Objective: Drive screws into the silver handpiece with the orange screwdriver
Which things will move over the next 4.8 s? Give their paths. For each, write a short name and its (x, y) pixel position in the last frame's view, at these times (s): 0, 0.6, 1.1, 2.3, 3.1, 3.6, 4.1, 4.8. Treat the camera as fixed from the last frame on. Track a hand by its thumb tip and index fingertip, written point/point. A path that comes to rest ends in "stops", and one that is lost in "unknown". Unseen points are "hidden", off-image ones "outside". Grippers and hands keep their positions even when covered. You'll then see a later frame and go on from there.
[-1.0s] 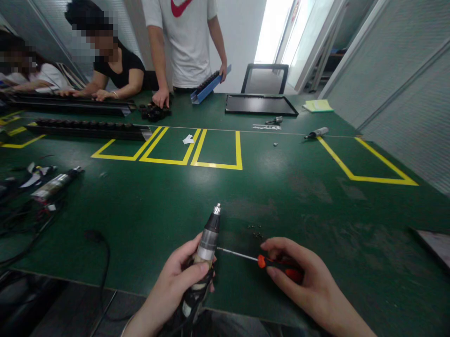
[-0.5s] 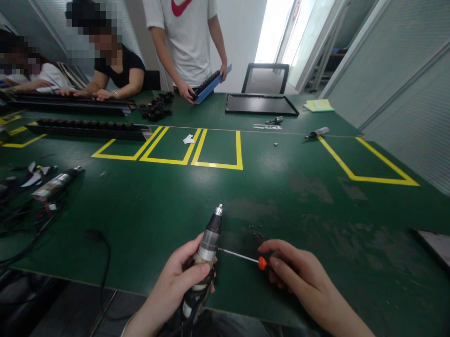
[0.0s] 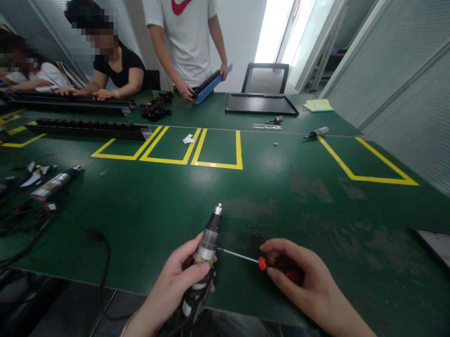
right hand: (270, 264)/(260, 252) (269, 252)/(255, 248) (272, 268)/(261, 250) (268, 259)/(255, 248) (270, 254)/(257, 249) (267, 267)/(259, 259) (265, 263)/(258, 260) (270, 248)/(270, 261)

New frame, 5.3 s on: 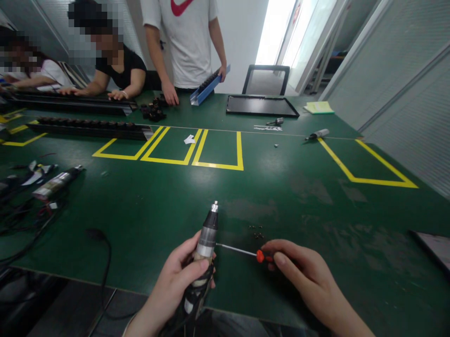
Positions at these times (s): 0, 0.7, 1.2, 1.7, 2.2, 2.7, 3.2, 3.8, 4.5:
right hand: (270, 250)/(261, 256) (268, 256)/(264, 247) (267, 250)/(267, 260) (268, 250)/(268, 272) (267, 262)/(271, 262) (267, 260)/(269, 261) (268, 250)/(262, 265) (270, 252)/(258, 258) (270, 256)/(258, 251)

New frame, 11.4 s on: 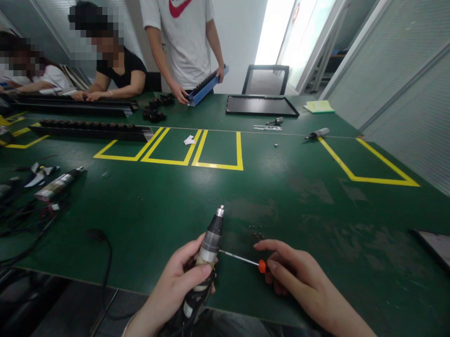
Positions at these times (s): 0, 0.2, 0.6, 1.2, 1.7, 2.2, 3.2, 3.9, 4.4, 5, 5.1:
orange and black screwdriver: (262, 267) (262, 268) (263, 270) (263, 268) (264, 267) (263, 261) (262, 247) stops
left hand: (211, 263)/(212, 236) (212, 263)/(213, 235) (212, 263)/(214, 236) (212, 264)/(214, 236) (212, 264)/(213, 237) (211, 261)/(213, 233) (208, 258)/(211, 234) stops
right hand: (267, 259)/(253, 250) (266, 270)/(255, 252) (269, 263)/(255, 245) (267, 268)/(254, 249) (268, 266)/(254, 243) (267, 265)/(262, 253) (276, 248)/(278, 240) (276, 242)/(273, 243) (279, 235)/(273, 249) (276, 236)/(267, 251) (275, 240)/(268, 244)

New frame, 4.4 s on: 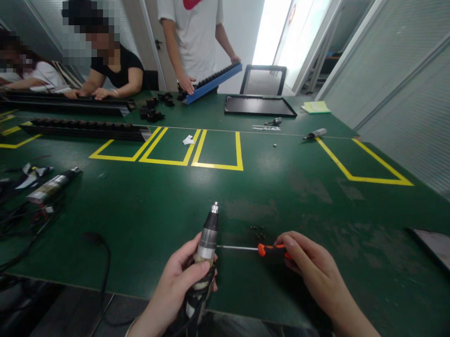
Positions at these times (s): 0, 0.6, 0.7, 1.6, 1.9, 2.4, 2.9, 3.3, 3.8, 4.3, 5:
orange and black screwdriver: (262, 250) (261, 249) (261, 249) (263, 251) (261, 252) (264, 252) (263, 253) (263, 255) (263, 257) stops
right hand: (281, 235)/(275, 250) (278, 237)/(269, 252) (277, 241)/(270, 245) (278, 250)/(271, 244) (275, 242)/(266, 249) (277, 257)/(274, 239) (278, 253)/(272, 239) (275, 244)/(265, 240) (275, 248)/(264, 239) (273, 254)/(267, 241) (271, 259)/(266, 245)

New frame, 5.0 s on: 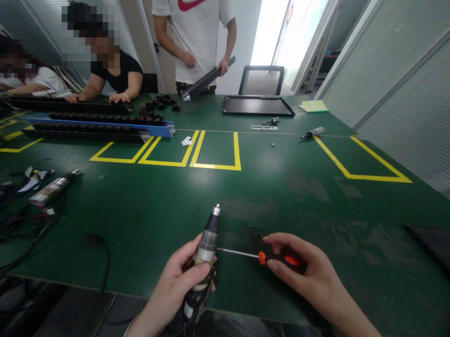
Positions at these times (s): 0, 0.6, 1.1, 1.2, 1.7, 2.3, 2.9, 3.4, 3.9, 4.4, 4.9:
right hand: (268, 256)/(263, 243) (267, 256)/(260, 244) (268, 251)/(257, 242) (266, 253)/(257, 243) (268, 250)/(256, 240) (266, 264)/(255, 244) (260, 262)/(257, 257) (264, 254)/(258, 259) (265, 254)/(267, 266) (261, 255)/(262, 270) (263, 266)/(265, 266)

